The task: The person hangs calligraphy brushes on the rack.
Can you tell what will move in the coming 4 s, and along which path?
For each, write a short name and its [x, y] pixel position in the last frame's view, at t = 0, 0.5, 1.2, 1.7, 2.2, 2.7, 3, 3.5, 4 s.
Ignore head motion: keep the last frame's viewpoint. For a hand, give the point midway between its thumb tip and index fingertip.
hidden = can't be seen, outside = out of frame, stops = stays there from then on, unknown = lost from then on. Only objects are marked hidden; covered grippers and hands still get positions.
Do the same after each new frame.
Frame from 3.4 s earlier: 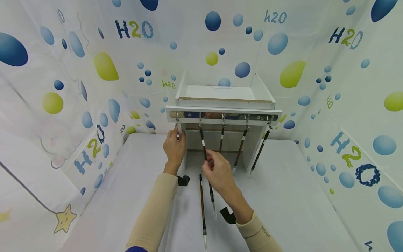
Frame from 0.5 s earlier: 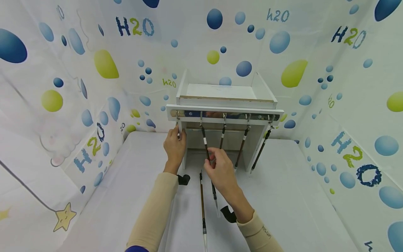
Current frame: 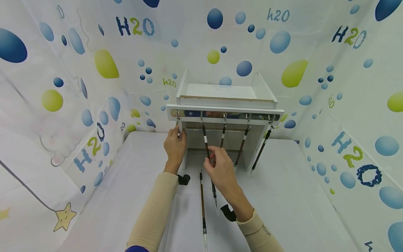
dark-handled calligraphy brush: [210, 167] [211, 165] [212, 165] [212, 165] [212, 165] [211, 165] [211, 164] [207, 158] [203, 152]

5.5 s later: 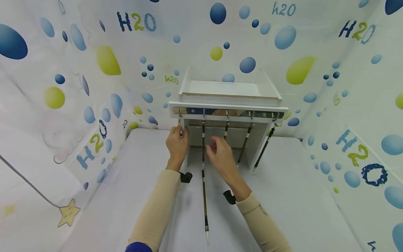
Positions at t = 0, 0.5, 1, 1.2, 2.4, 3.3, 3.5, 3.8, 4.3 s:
left hand: [180, 125] [179, 125] [180, 125] [180, 125] [181, 126] [188, 169] [195, 177] [201, 186] [203, 189]
right hand: [204, 143] [246, 110] [277, 103] [276, 105] [275, 109] stops

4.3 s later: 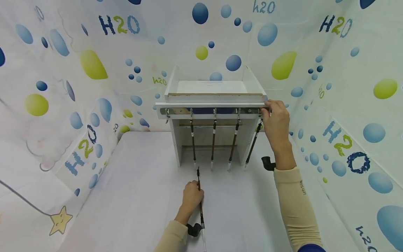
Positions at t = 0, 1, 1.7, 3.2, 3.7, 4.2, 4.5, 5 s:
brown-handled calligraphy brush: [201, 206] [201, 200] [196, 187] [177, 168] [176, 170] [175, 168] [175, 166] [174, 160]
left hand: [195, 188] [197, 183] [192, 169] [168, 149] stops

